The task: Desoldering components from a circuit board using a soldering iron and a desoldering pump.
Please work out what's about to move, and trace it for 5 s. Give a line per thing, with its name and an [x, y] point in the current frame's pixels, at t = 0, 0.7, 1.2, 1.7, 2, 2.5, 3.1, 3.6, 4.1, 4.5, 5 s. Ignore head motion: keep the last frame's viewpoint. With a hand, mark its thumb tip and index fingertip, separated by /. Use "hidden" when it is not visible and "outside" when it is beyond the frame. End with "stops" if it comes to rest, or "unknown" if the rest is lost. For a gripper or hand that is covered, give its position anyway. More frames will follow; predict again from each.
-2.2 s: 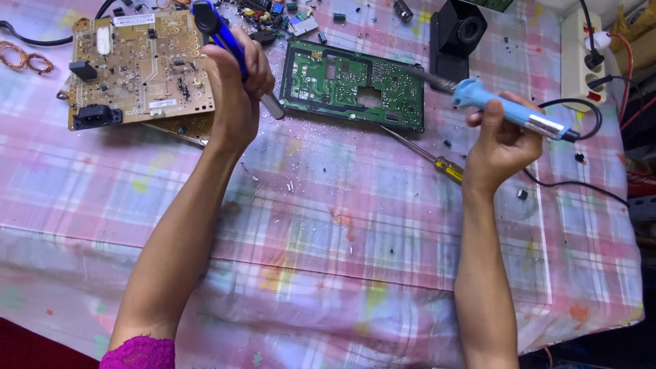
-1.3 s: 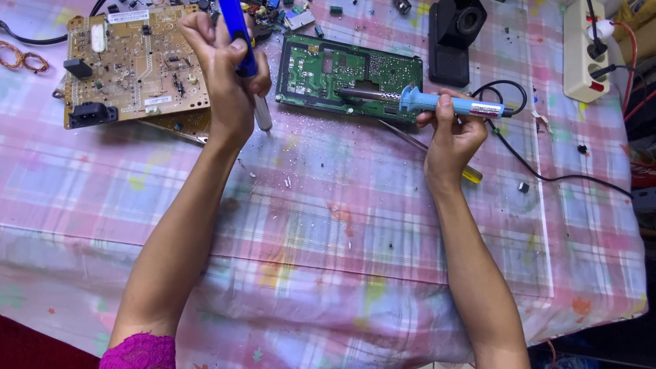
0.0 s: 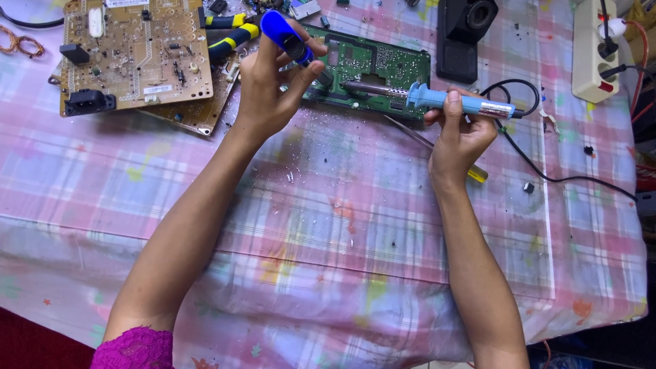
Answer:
blue and silver desoldering pump: [299, 52] [299, 56] [306, 61] [309, 62] [310, 63] [311, 62] [303, 59] [302, 58] [298, 57] [338, 114] [346, 125]
left hand: [324, 63]/[306, 36] [324, 63]/[305, 40] [327, 65]/[308, 40] [330, 69]/[312, 45] [332, 70]/[315, 47] [333, 67]/[315, 46] [324, 63]/[308, 43] [321, 62]/[305, 43] [320, 61]/[302, 41] [351, 132]/[354, 99] [435, 273]/[459, 231]
right hand: [454, 92]/[448, 94] [453, 89]/[447, 94] [454, 87]/[450, 90] [461, 86]/[457, 87] [460, 83]/[452, 85] [458, 78]/[452, 84] [449, 87]/[447, 86] [451, 88]/[449, 91] [452, 94]/[446, 96] stops

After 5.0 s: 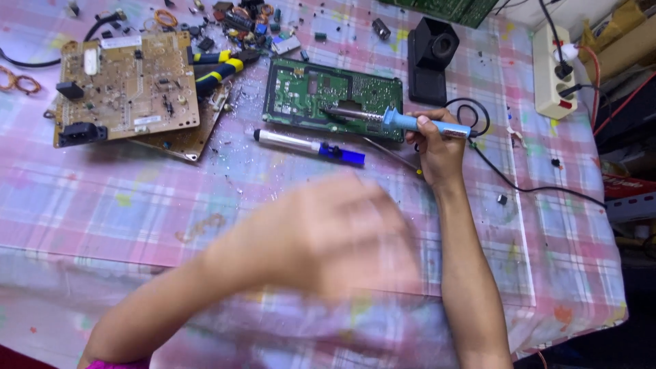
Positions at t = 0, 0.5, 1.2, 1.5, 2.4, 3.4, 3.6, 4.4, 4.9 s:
blue and silver desoldering pump: [313, 148] [313, 148] [316, 149] [304, 83] [249, 55] [289, 78] [290, 79] [243, 56] [244, 62]
left hand: [398, 277]/[413, 236] [403, 355]/[400, 335] [311, 153]/[318, 139] [303, 95]/[304, 72] [263, 56]/[264, 33] [304, 84]/[289, 58] [305, 87]/[290, 62] [257, 55]/[238, 40] [264, 65]/[247, 47]
right hand: [420, 120]/[417, 116] [423, 116]/[421, 116] [416, 112]/[421, 109] [418, 115]/[424, 115] [421, 116]/[426, 116] [421, 117]/[428, 118] [422, 116]/[428, 118] [435, 110]/[437, 114] [429, 110]/[432, 116]

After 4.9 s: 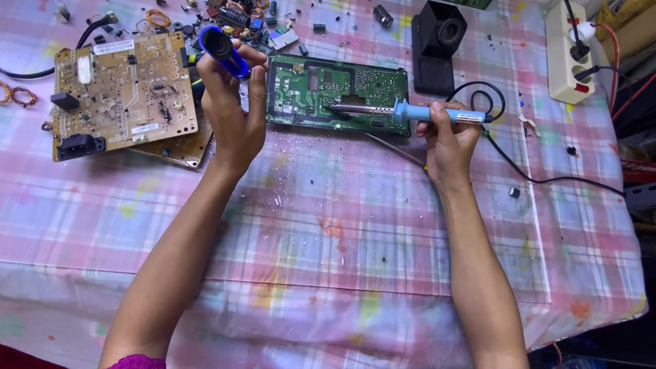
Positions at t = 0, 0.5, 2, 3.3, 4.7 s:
light blue soldering iron: [413, 112] [411, 110] [411, 87] [429, 111] [411, 115]
blue and silver desoldering pump: [236, 66] [223, 70] [208, 86] [244, 73] [257, 85]
green circuit board with cutouts: [338, 94] [338, 94] [338, 94] [334, 96] [333, 117]
left hand: [256, 68]/[237, 50] [238, 60]/[221, 41] [172, 45]/[213, 79] [253, 61]/[244, 56] [276, 78]/[262, 66]
right hand: [434, 103]/[437, 110] [431, 102]/[434, 107] [429, 64]/[430, 82] [451, 94]/[453, 110] [438, 96]/[438, 112]

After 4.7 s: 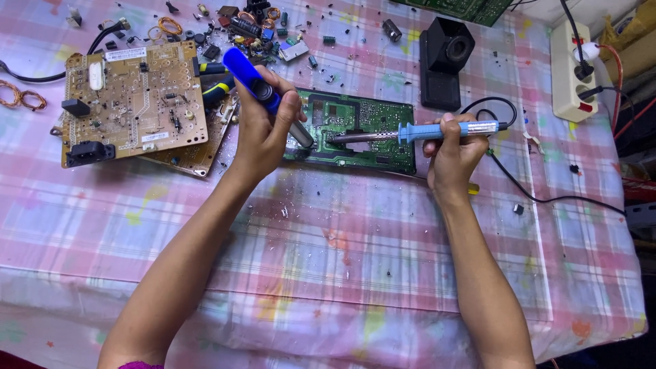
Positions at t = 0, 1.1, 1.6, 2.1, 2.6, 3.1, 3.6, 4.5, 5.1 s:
light blue soldering iron: [420, 131] [423, 132] [419, 133] [420, 133] [419, 143] [417, 159] [420, 156] [424, 151] [431, 149]
blue and silver desoldering pump: [272, 100] [277, 96] [277, 97] [277, 98] [245, 78] [276, 90] [294, 103] [305, 110] [277, 93]
left hand: [291, 94]/[277, 82] [300, 98]/[289, 82] [302, 102]/[289, 84] [303, 105]/[287, 82] [263, 69]/[252, 54] [295, 94]/[287, 77] [313, 118]/[305, 86] [324, 125]/[319, 102] [298, 100]/[287, 79]
right hand: [448, 114]/[447, 130] [445, 119]/[439, 126] [441, 119]/[435, 127] [442, 120]/[438, 129] [436, 136]/[437, 141] [433, 158]/[435, 161] [440, 155]/[437, 157] [445, 145]/[443, 151] [455, 143]/[454, 149]

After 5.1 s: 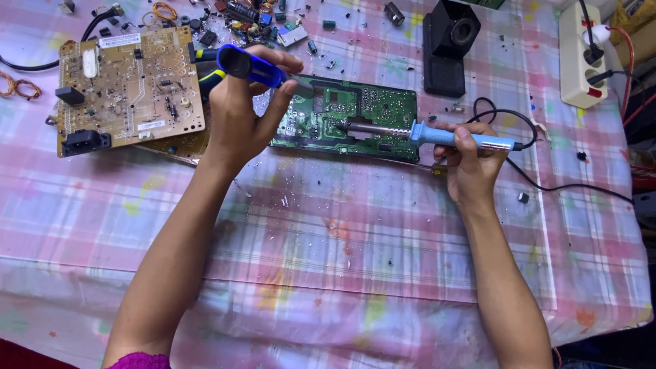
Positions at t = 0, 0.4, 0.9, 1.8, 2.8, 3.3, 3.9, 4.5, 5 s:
blue and silver desoldering pump: [272, 76] [284, 84] [288, 87] [290, 88] [289, 86] [284, 88] [282, 83] [220, 74] [221, 85]
left hand: [294, 83]/[283, 61] [307, 94]/[293, 72] [310, 97]/[296, 71] [313, 99]/[299, 75] [313, 94]/[299, 72] [304, 95]/[292, 75] [301, 85]/[286, 69] [125, 37]/[200, 83] [144, 35]/[211, 82]
right hand: [458, 129]/[457, 135] [464, 128]/[461, 137] [457, 130]/[456, 139] [453, 131]/[451, 140] [445, 130]/[443, 136] [442, 130]/[437, 132] [444, 128]/[442, 128] [443, 136]/[440, 133] [441, 138]/[438, 136]

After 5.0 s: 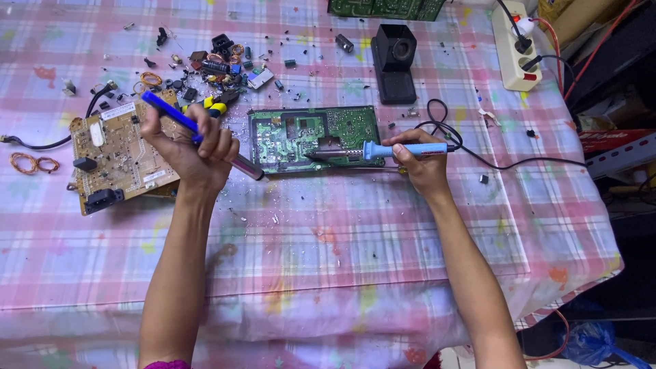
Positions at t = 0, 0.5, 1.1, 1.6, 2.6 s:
blue and silver desoldering pump: [205, 137] [214, 123] [263, 129] [250, 126] [260, 133]
left hand: [143, 114]/[198, 136] [211, 112]/[198, 98] [282, 132]/[264, 116] [261, 128]/[249, 112] [275, 136]/[263, 123]
right hand: [390, 144]/[389, 143] [391, 147]/[391, 145] [389, 143]/[386, 142] [392, 133]/[392, 137] [406, 128]/[405, 138]

